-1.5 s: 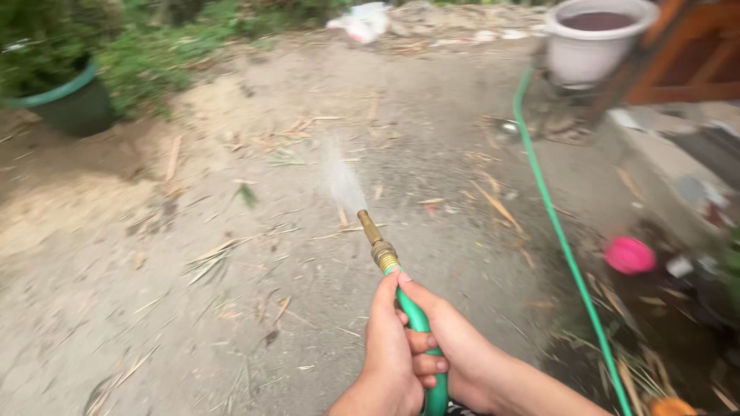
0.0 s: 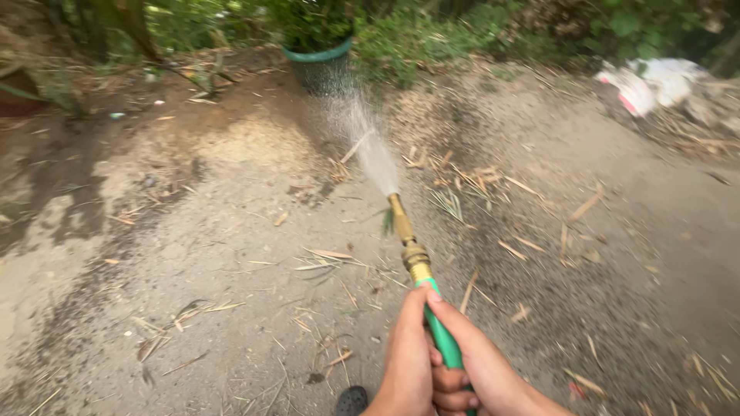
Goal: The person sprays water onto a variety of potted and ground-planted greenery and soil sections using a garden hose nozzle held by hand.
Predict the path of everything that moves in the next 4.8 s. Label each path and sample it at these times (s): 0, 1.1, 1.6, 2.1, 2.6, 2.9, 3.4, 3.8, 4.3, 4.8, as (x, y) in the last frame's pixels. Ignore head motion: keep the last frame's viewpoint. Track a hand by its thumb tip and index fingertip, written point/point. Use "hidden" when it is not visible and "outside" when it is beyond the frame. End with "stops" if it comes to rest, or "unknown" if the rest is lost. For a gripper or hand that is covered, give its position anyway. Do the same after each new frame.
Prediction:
green garden hose with brass nozzle: (423, 278) (346, 251) (331, 257) (308, 262) (284, 268) (291, 265) (294, 257) (299, 254) (303, 259) (309, 257)
left hand: (414, 286)/(425, 342) (350, 250)/(374, 286) (334, 254)/(357, 290) (307, 266)/(321, 315) (286, 271)/(302, 300) (281, 252)/(305, 273) (284, 248)/(304, 268) (290, 244)/(307, 269) (288, 235)/(308, 263) (256, 227)/(314, 260)
right hand: (438, 296)/(441, 358) (359, 259)/(366, 310) (343, 264)/(350, 316) (320, 271)/(320, 327) (293, 280)/(287, 335) (288, 279)/(285, 330) (301, 218)/(276, 255) (280, 218)/(269, 261) (296, 215)/(279, 255) (299, 213)/(298, 251)

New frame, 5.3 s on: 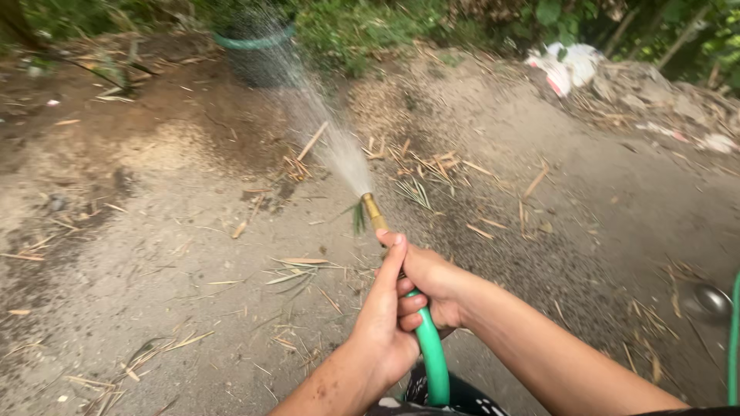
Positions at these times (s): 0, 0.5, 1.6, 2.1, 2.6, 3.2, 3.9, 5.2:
green garden hose with brass nozzle: (407, 283) (503, 219) (601, 76) (624, 20) (669, 11) outside outside outside
left hand: (390, 244)/(400, 287) (501, 180)/(500, 222) (603, 51)/(614, 76) (624, 0)/(630, 31) outside/(668, 22) outside outside outside
right hand: (380, 232)/(385, 275) (494, 167)/(481, 205) (601, 52)/(587, 63) outside/(620, 7) outside/(660, 1) outside outside outside

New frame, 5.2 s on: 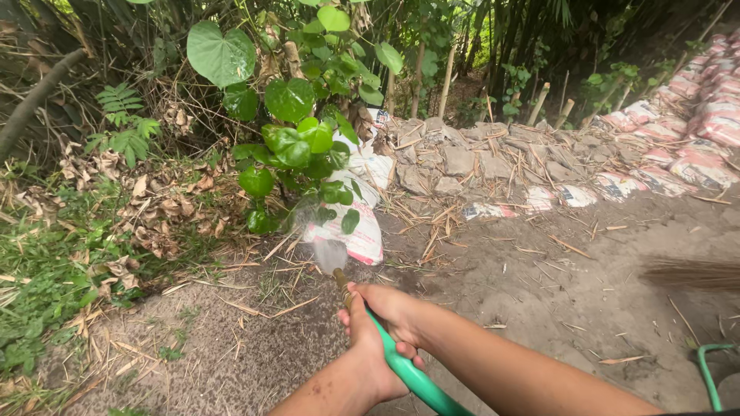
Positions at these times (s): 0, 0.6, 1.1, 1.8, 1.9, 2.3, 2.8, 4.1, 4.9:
green garden hose with brass nozzle: (368, 310) (379, 308) (383, 307) (381, 308) (380, 308) (422, 295) (500, 251) (586, 123) (684, 119)
left hand: (349, 293)/(395, 317) (366, 293)/(409, 314) (371, 290)/(412, 318) (368, 295)/(413, 324) (367, 294)/(412, 325) (413, 268)/(451, 312) (495, 235)/(510, 274) (588, 114)/(595, 138) (690, 111)/(693, 131)
right hand: (352, 285)/(346, 308) (367, 282)/(359, 310) (373, 280)/(363, 307) (370, 281)/(359, 310) (369, 281)/(359, 310) (419, 261)/(400, 282) (504, 229)/(486, 238) (592, 115)/(576, 119) (691, 119)/(674, 121)

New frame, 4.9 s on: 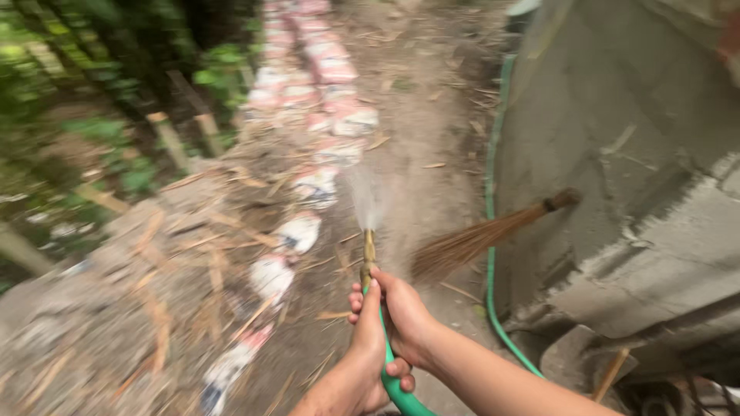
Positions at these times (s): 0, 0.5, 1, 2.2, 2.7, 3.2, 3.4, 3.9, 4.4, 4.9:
green garden hose with brass nozzle: (369, 287) (398, 188) (440, 147) (521, 176) (577, 212) (568, 247) (593, 231) (578, 221) (513, 185) (450, 161)
brown stick broom: (491, 235) (491, 235) (491, 235) (559, 217) outside (710, 386) (706, 392) (707, 345) (707, 345) hidden
left hand: (369, 281)/(402, 310) (402, 176)/(419, 201) (444, 143)/(451, 171) (523, 172)/(520, 203) (578, 210)/(567, 246) (572, 246)/(574, 285) (595, 230)/(595, 268) (578, 220)/(584, 256) (509, 185)/(513, 215) (450, 158)/(454, 188)
right hand: (375, 269)/(356, 289) (406, 182)/(393, 190) (450, 147)/(444, 164) (570, 173)/(581, 178) outside outside outside (657, 311)/(645, 320) (518, 243)/(500, 236) (428, 223)/(421, 229)

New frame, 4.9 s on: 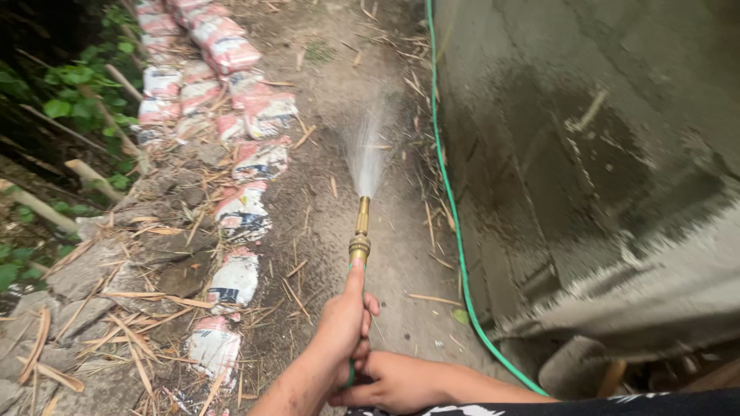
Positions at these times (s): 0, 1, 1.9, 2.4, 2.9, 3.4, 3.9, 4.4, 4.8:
green garden hose with brass nozzle: (357, 261) (327, 54) outside outside outside outside outside outside outside
left hand: (354, 264)/(372, 313) (321, 54)/(336, 69) outside outside outside outside outside outside outside
right hand: (339, 404)/(335, 400) (334, 90)/(337, 103) outside outside outside outside outside outside outside

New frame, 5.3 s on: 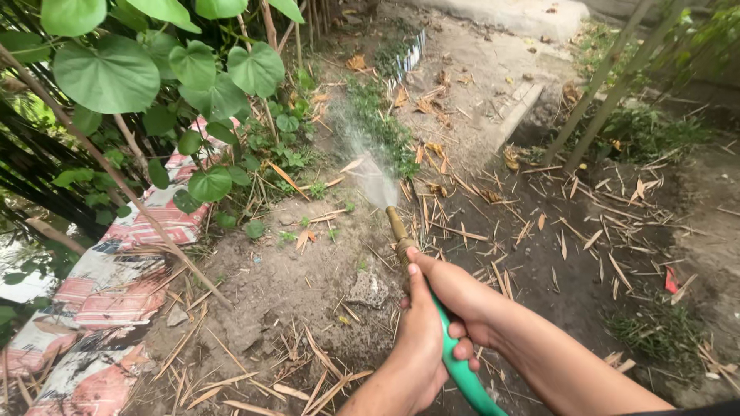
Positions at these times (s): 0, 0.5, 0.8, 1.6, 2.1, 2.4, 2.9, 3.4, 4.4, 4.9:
green garden hose with brass nozzle: (408, 257) (369, 270) (346, 286) (364, 257) (374, 258) (383, 253) (482, 222) (568, 234) outside (589, 199)
left hand: (410, 267)/(455, 306) (372, 276)/(429, 297) (352, 290)/(408, 308) (368, 264)/(421, 281) (378, 265)/(431, 279) (387, 258)/(439, 274) (474, 229)/(499, 268) (556, 236)/(553, 267) (736, 382)/(668, 340) (608, 186)/(590, 210)
right hand: (410, 250)/(411, 309) (367, 266)/(393, 308) (347, 282)/(378, 315) (367, 256)/(395, 286) (377, 256)/(405, 286) (386, 250)/(408, 284) (484, 221)/(468, 253) (567, 232)/(540, 240) outside/(737, 365) (572, 196)/(593, 202)

